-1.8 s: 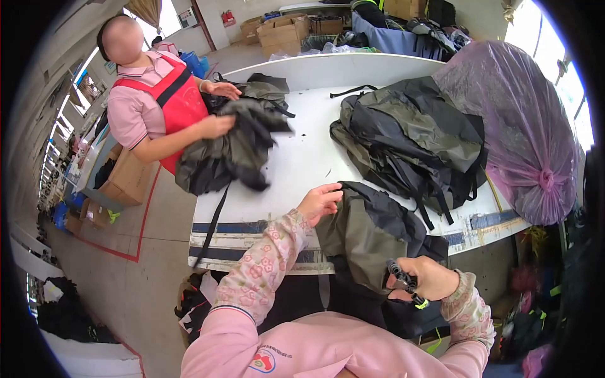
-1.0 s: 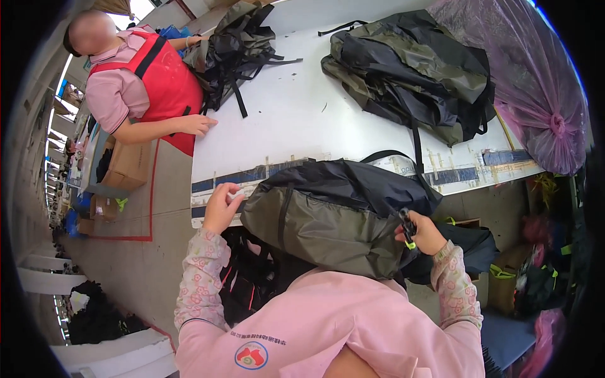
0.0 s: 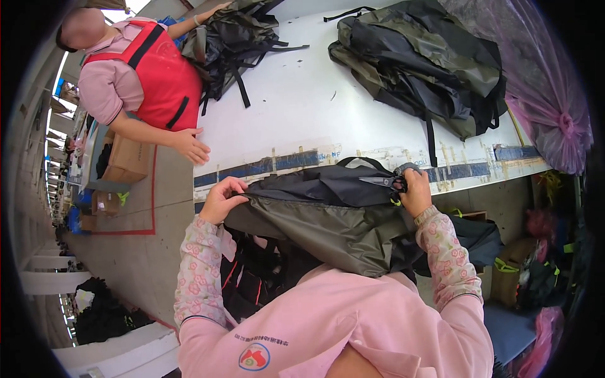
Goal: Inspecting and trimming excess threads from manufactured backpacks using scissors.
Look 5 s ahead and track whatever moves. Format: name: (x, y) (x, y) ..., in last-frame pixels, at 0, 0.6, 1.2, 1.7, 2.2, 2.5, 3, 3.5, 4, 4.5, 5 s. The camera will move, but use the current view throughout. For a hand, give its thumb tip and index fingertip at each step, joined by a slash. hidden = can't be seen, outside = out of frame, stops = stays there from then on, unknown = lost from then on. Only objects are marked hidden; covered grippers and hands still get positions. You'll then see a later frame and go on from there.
black-handled scissors with neon tape: (389, 182) (379, 164) (338, 174) (329, 178) (337, 182) (337, 183) (361, 175) (400, 215) (416, 195) (417, 176) (346, 193)
olive and black backpack: (326, 215) (340, 197) (324, 212) (325, 219) (330, 220) (327, 222) (335, 216) (344, 177) (336, 176) (334, 184) (320, 183)
left hand: (247, 199)/(240, 192) (262, 191)/(259, 184) (277, 192)/(274, 180) (298, 199)/(298, 188) (301, 202)/(301, 193) (303, 202)/(303, 193) (298, 203)/(299, 192) (290, 156)/(281, 150) (296, 221)/(297, 211) (296, 215)/(298, 206) (304, 218)/(309, 208)
right hand: (403, 188)/(405, 176) (389, 179)/(394, 166) (346, 198)/(360, 167) (343, 198)/(352, 167) (352, 202)/(365, 175) (349, 207)/(360, 174) (366, 205)/(385, 182) (387, 233)/(400, 224) (413, 210)/(423, 199) (413, 196)/(425, 177) (369, 209)/(372, 179)

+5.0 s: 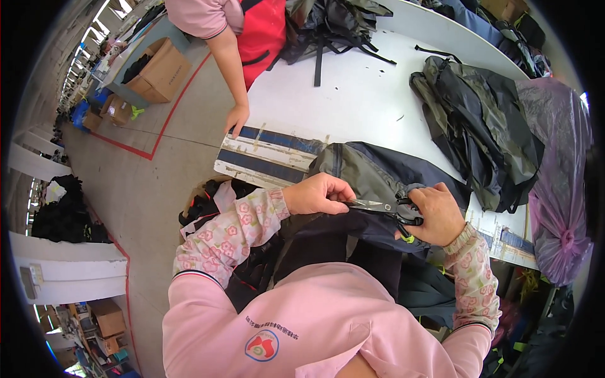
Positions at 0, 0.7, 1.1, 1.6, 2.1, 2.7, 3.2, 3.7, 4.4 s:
black-handled scissors with neon tape: (391, 208) (427, 239) (395, 260) (389, 261) (405, 256) (405, 258) (499, 173) (502, 136) (423, 269)
olive and black backpack: (378, 189) (368, 198) (363, 198) (365, 197) (368, 199) (370, 197) (309, 60) (334, 24) (334, 24)
olive and black backpack: (484, 128) (484, 128) (484, 128) (484, 128) (484, 128) (484, 128) (484, 128) (488, 115) (422, 196)
left hand: (347, 213)/(353, 206) (303, 166)/(309, 151) (348, 249)/(359, 243) (358, 260)/(369, 255) (371, 246)/(374, 243) (374, 243)/(377, 240) outside (387, 58)/(385, 50) (324, 183)/(320, 178)
right hand: (404, 231)/(419, 207) (411, 257)/(424, 247) (381, 275)/(393, 262) (377, 272)/(389, 263) (399, 275)/(421, 259) (401, 276)/(422, 268) (490, 184)/(501, 181) (502, 154)/(509, 149) (415, 278)/(421, 271)

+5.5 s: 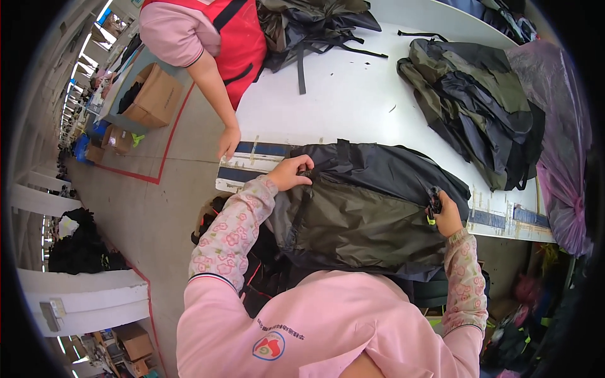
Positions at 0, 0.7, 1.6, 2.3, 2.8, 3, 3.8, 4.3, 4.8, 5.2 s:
black-handled scissors with neon tape: (433, 201) (433, 199) (364, 186) (363, 185) (382, 185) (384, 189) (394, 195) (389, 198) (384, 200) (381, 202)
olive and black backpack: (369, 210) (371, 214) (361, 223) (357, 225) (366, 222) (369, 221) (368, 226) (366, 224) stops
left hand: (310, 184)/(311, 171) (320, 188)/(318, 183) (327, 184)/(332, 178) (327, 186)/(332, 179) (330, 192)/(333, 185) (339, 200)/(336, 190) (332, 193)/(338, 190) (329, 190)/(335, 186) (329, 192)/(337, 189) (329, 195)/(338, 188)
right hand: (432, 210)/(436, 202) (439, 212)/(442, 202) (368, 205)/(384, 185) (370, 202)/(386, 187) (376, 204)/(390, 193) (377, 209)/(386, 198) (400, 218)/(411, 193) (397, 217)/(408, 197) (391, 221)/(404, 200) (386, 221)/(400, 203)

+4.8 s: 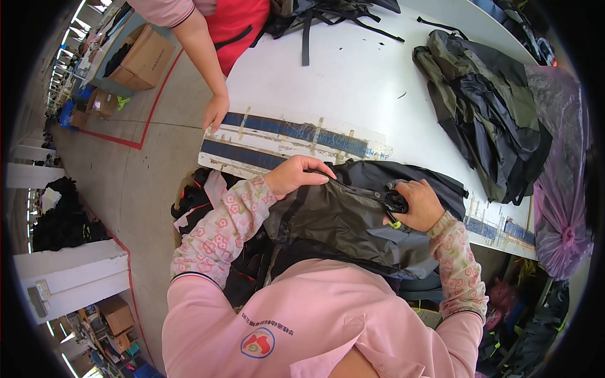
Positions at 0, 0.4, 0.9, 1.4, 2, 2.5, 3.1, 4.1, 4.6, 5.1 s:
black-handled scissors with neon tape: (384, 197) (380, 198) (382, 198) (391, 200) (392, 196) (403, 189) (399, 194) (390, 193) (389, 194) (384, 192)
left hand: (326, 182)/(334, 179) (326, 186)/(336, 179) (324, 195)/(325, 185) (328, 194)/(328, 184) (333, 187)/(340, 184) (330, 183)/(336, 181) unknown
right hand: (388, 220)/(405, 199) (383, 219)/(400, 201) (383, 218)/(399, 201) (388, 212)/(399, 201) (394, 215)/(407, 199) (409, 212)/(423, 192) (404, 217)/(417, 197) (394, 217)/(407, 197) (394, 215)/(405, 196) (390, 211)/(403, 194)

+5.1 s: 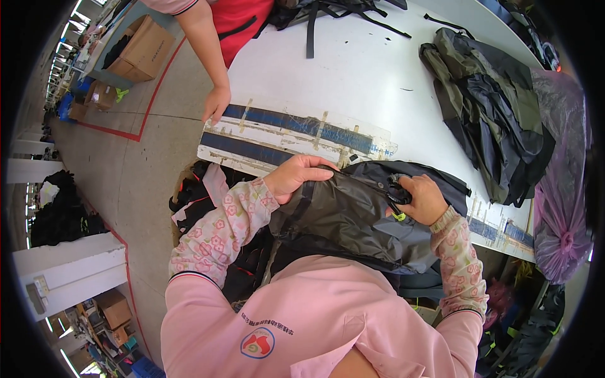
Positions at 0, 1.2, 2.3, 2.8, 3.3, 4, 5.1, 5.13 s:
black-handled scissors with neon tape: (389, 190) (409, 187) (424, 235) (432, 234) (508, 179) (500, 94) (337, 107) (337, 110)
olive and black backpack: (361, 217) (356, 207) (378, 166) (382, 170) (416, 42) outside stops
olive and black backpack: (483, 122) (483, 122) (483, 122) (483, 122) (483, 122) (473, 110) (335, 159) (335, 161)
left hand: (329, 176)/(337, 172) (333, 155)/(341, 152) (386, 230)/(394, 220) (392, 214)/(392, 214) outside (459, 61)/(459, 56) (293, 196)/(282, 179) (290, 196)/(281, 182)
right hand: (394, 209)/(407, 192) (406, 200)/(417, 186) (421, 244)/(432, 241) (422, 246)/(438, 239) (500, 183)/(509, 182) (502, 108)/(509, 102) (348, 113)/(347, 104) (351, 112)/(348, 103)

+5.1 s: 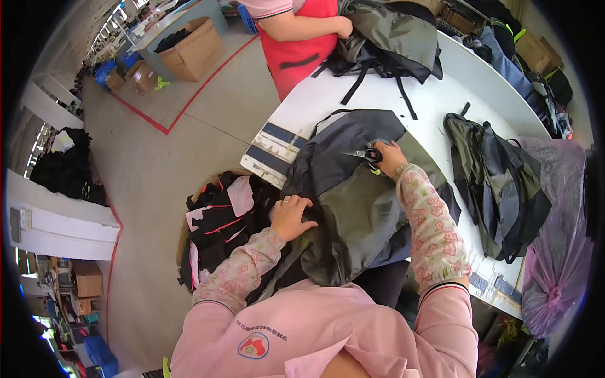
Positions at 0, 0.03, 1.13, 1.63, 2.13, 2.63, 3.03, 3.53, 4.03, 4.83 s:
black-handled scissors with neon tape: (368, 155) (367, 158) (389, 191) (421, 229) (391, 221) (383, 224) (419, 228) (424, 231) (408, 229) (391, 224)
olive and black backpack: (357, 198) (357, 200) (366, 216) (373, 230) (374, 242) (374, 244) (378, 239) (379, 234) (378, 236) (370, 238)
left hand: (315, 222)/(309, 205) (313, 221)/(308, 207) (286, 192)/(294, 184) (335, 220)/(339, 209) (349, 222)/(352, 211) (350, 227)/(354, 218) (345, 223)/(349, 216) (348, 209)/(343, 200) (343, 227)/(345, 220) (342, 222)/(346, 218)
right hand: (376, 162)/(376, 154) (378, 161)/(377, 154) (398, 200)/(400, 191) (422, 239)/(427, 232) (391, 244)/(409, 220) (386, 246)/(404, 229) (410, 244)/(425, 235) (413, 242)/(422, 235) (399, 241)/(408, 233) (395, 244)/(407, 223)

